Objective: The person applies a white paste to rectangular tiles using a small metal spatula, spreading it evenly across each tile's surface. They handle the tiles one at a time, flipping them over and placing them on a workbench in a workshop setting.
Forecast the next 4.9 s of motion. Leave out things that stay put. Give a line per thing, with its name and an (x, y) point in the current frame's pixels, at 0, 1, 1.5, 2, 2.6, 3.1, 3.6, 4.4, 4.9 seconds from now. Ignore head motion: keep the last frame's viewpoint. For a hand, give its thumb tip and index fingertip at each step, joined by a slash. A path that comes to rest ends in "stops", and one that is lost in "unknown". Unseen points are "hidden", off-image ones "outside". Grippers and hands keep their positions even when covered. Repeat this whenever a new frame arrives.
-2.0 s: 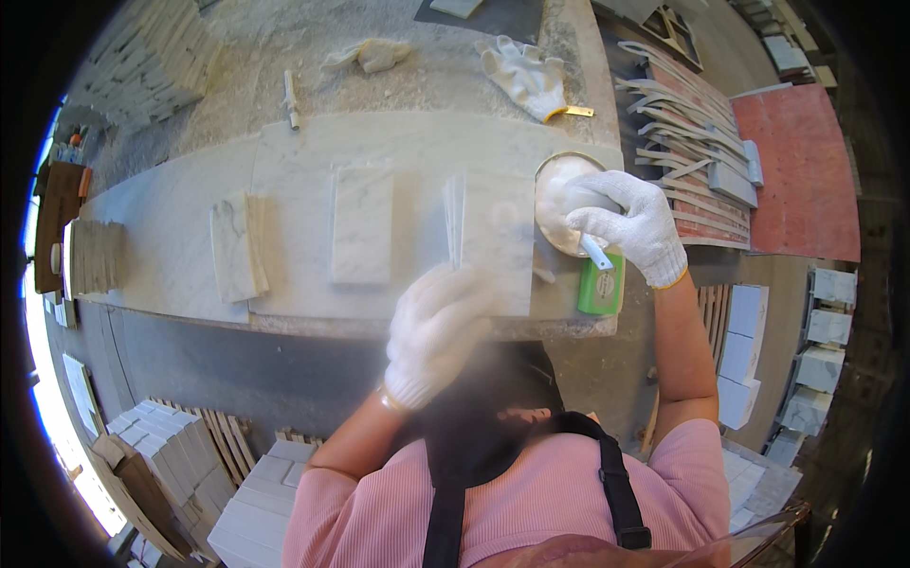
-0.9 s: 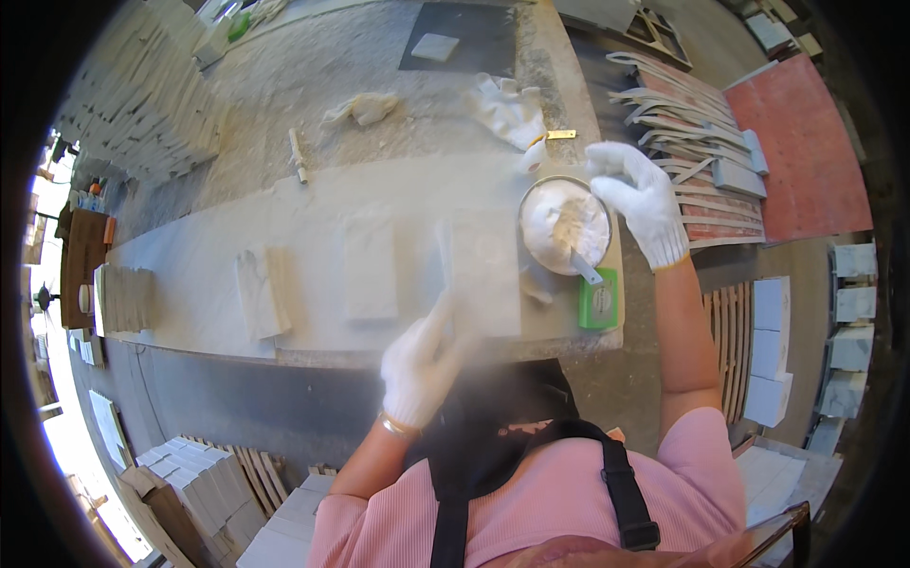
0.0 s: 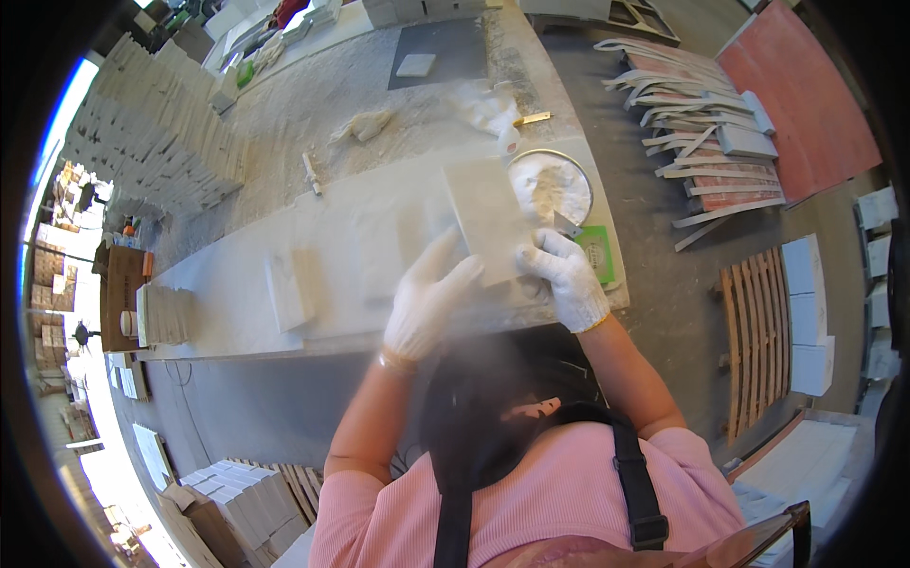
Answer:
rectangular white marble tile: (488, 220) (478, 267) stops
small metal spatula: (567, 224) (565, 222) (577, 209) (519, 250) (499, 230) (494, 231) (502, 240) (508, 244) (499, 265)
left hand: (474, 260)/(464, 236) (464, 291)/(457, 260) (469, 300)/(432, 262) (479, 315)/(430, 273) (493, 332)/(442, 275) (494, 332)/(455, 277) (492, 330)/(460, 275) stops
right hand: (523, 247)/(515, 252) (560, 232)/(562, 212) (599, 222)/(595, 213) (537, 261)/(534, 244) (512, 242)/(498, 215) (505, 240)/(486, 218) (512, 251)/(494, 227) (521, 256)/(505, 230) (511, 274)/(491, 251)

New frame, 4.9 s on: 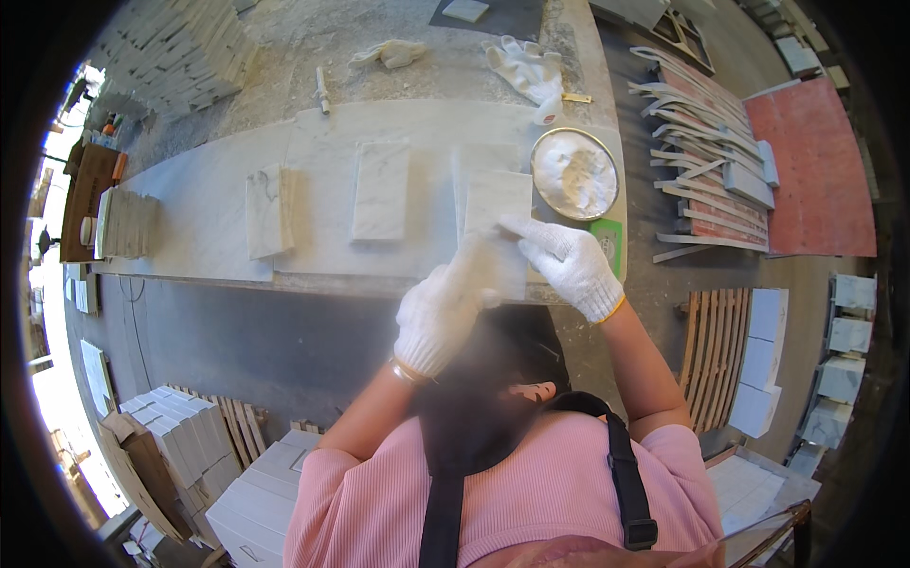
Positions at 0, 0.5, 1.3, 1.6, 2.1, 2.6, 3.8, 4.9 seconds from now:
small metal spatula: (513, 234) (510, 196) (570, 229) (646, 269) (634, 252) (493, 194) (570, 186) (585, 196)
left hand: (488, 296)/(471, 234) (487, 298)/(474, 233) (474, 293)/(457, 228) (483, 272)/(471, 198) (581, 373)/(599, 333) (471, 293)/(474, 260) (470, 285)/(481, 235) (441, 268)/(421, 238)
right hand: (524, 247)/(509, 218) (521, 208)/(508, 183) (579, 248)/(565, 215) (657, 286)/(652, 254) (643, 271)/(639, 242) (513, 202)/(490, 187) (583, 204)/(575, 176) (593, 196)/(589, 194)

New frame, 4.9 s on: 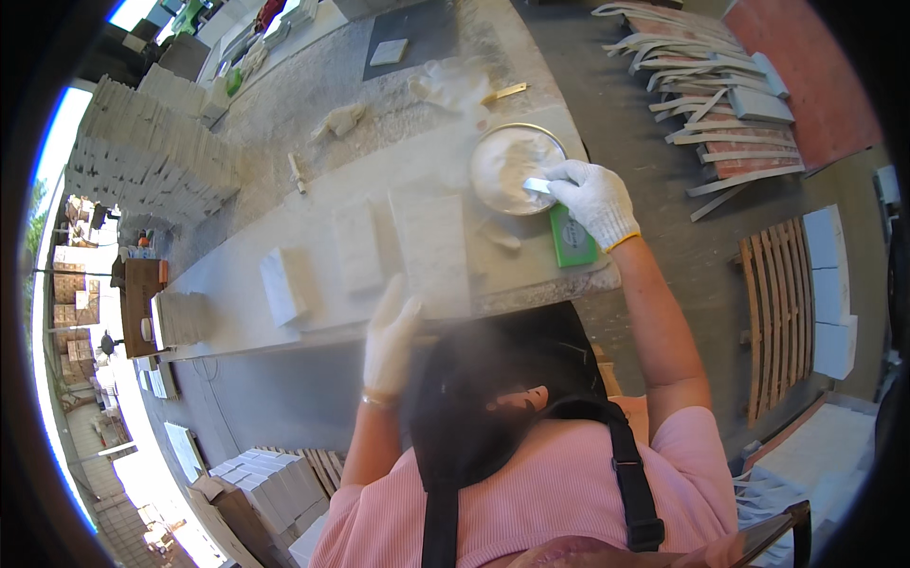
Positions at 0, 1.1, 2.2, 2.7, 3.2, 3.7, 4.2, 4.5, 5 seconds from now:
small metal spatula: (540, 186) (463, 222) (466, 238) (453, 231) (453, 214) (451, 220) (527, 174) (548, 178) (567, 185)
left hand: (414, 299)/(402, 276) (443, 298)/(420, 270) unknown
right hand: (544, 184)/(548, 182) (496, 219)/(487, 205) (502, 255)/(479, 232) (492, 247)/(466, 225) (494, 236)/(466, 208) (490, 238)/(469, 217) (550, 181)/(542, 166) (547, 184)/(553, 174) (507, 126)/(507, 97)

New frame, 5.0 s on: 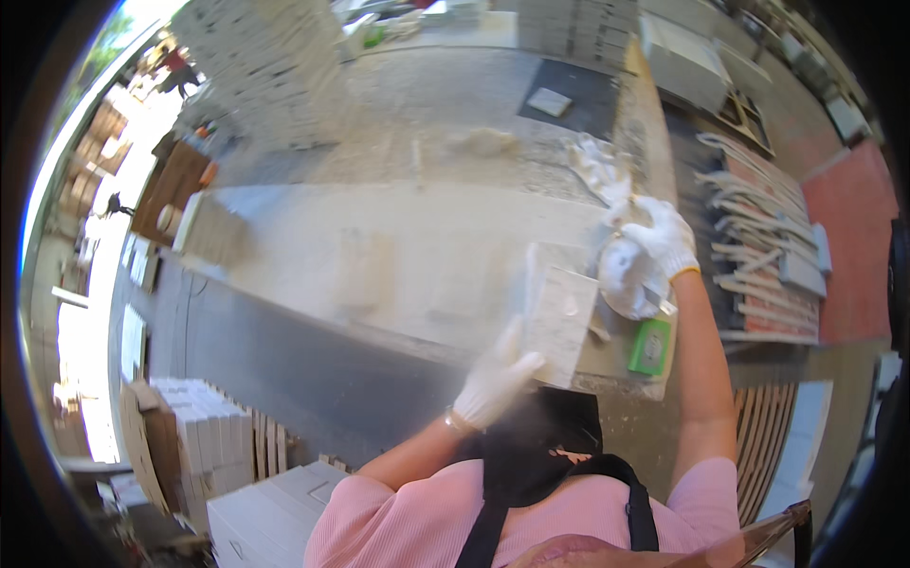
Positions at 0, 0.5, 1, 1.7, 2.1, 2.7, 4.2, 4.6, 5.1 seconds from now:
rectangular white marble tile: (562, 325) (571, 321) (567, 320) (559, 324) (558, 323) (558, 324) (559, 326) (564, 326) (620, 291)
small white glue bottle: (620, 216) (623, 212) (638, 292) (616, 316) (606, 314) (606, 313) (609, 212) stops
left hand: (537, 356)/(519, 324) (554, 349)/(534, 313) (550, 345)/(526, 304) (539, 351)/(516, 315) (539, 352)/(516, 316) (539, 353)/(516, 315) (538, 358)/(541, 360) (544, 359)/(546, 359) (590, 315)/(577, 323)
right hand: (629, 228)/(637, 202) (628, 210)/(626, 201) (641, 296)/(639, 270) (619, 328)/(615, 310) (614, 326)/(610, 309) (613, 325)/(608, 306) (609, 222)/(603, 207) (662, 238)/(664, 221) (665, 302)/(672, 296)

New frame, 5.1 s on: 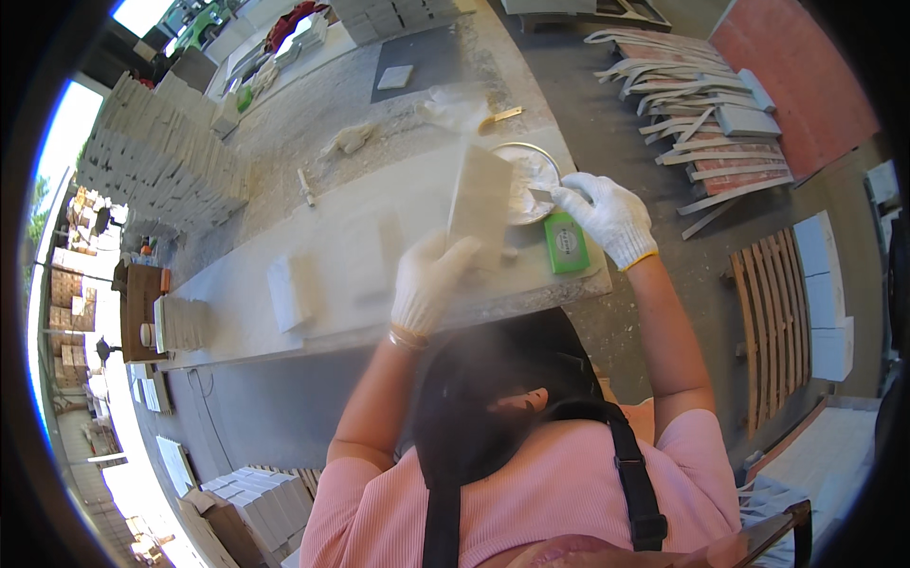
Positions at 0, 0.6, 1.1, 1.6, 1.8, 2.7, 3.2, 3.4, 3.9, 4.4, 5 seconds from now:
rectangular white marble tile: (481, 203) (461, 196) (443, 257) (446, 272) (445, 271) (436, 240) (455, 258) (446, 271) (452, 271) stops
small metal spatula: (545, 196) (539, 196) (540, 202) (494, 225) (484, 251) (523, 248) (518, 216) (494, 221) (460, 227) (458, 235) (461, 226)
left hand: (472, 239)/(470, 252) (449, 232)/(433, 247) (432, 284)/(446, 289) (428, 302)/(435, 301) (400, 304)/(391, 286) (453, 265)/(433, 257) (500, 340)/(496, 281) (464, 345)/(449, 292) (471, 330)/(442, 283) stops
right hand: (556, 193)/(571, 186) (542, 205)/(539, 191) (564, 214)/(560, 198) (516, 245)/(506, 218) (506, 270)/(496, 238) (542, 271)/(531, 244) (532, 239)/(520, 209) (512, 239)/(498, 214) (472, 236)/(459, 214) (471, 245)/(456, 223) (473, 237)/(461, 216)

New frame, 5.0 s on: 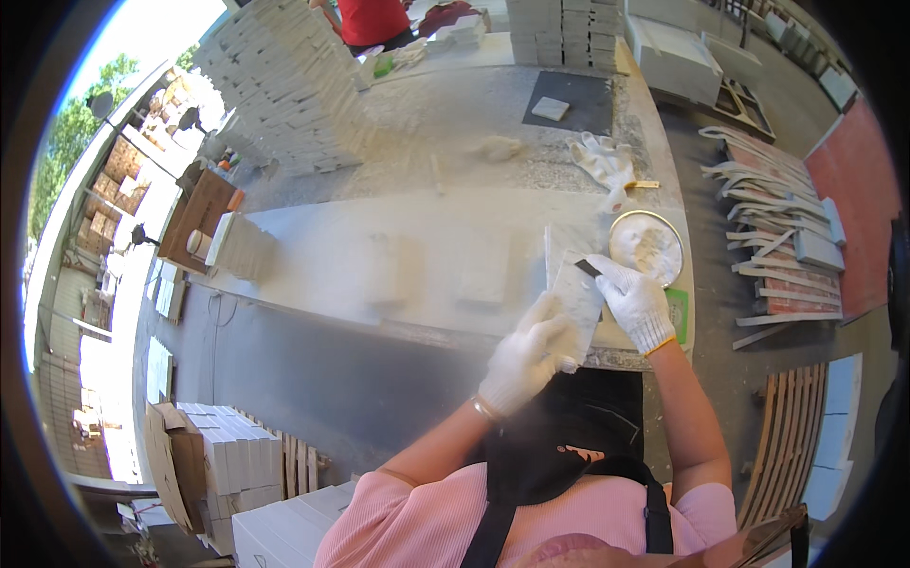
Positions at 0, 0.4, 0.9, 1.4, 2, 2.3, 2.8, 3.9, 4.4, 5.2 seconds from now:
small metal spatula: (590, 270) (591, 283) (586, 279) (586, 282) (595, 269) (602, 268) (661, 304) (700, 360) (728, 389) (706, 380)
left hand: (568, 361)/(562, 318) (574, 361)/(568, 318) (570, 358)/(567, 319) (559, 353)/(568, 314) (559, 351)/(568, 313) (569, 346)/(573, 316) (582, 335)/(590, 269) (705, 380)/(696, 377) (701, 333)/(693, 345) (714, 402)/(703, 384)
right hand: (598, 283)/(592, 261) (600, 296)/(598, 273) (600, 286)/(583, 264) (598, 296)/(591, 274) (603, 289)/(597, 266) (608, 287)/(599, 266) (668, 326)/(667, 296) (694, 388)/(714, 352) (713, 415)/(739, 377) (699, 410)/(731, 366)

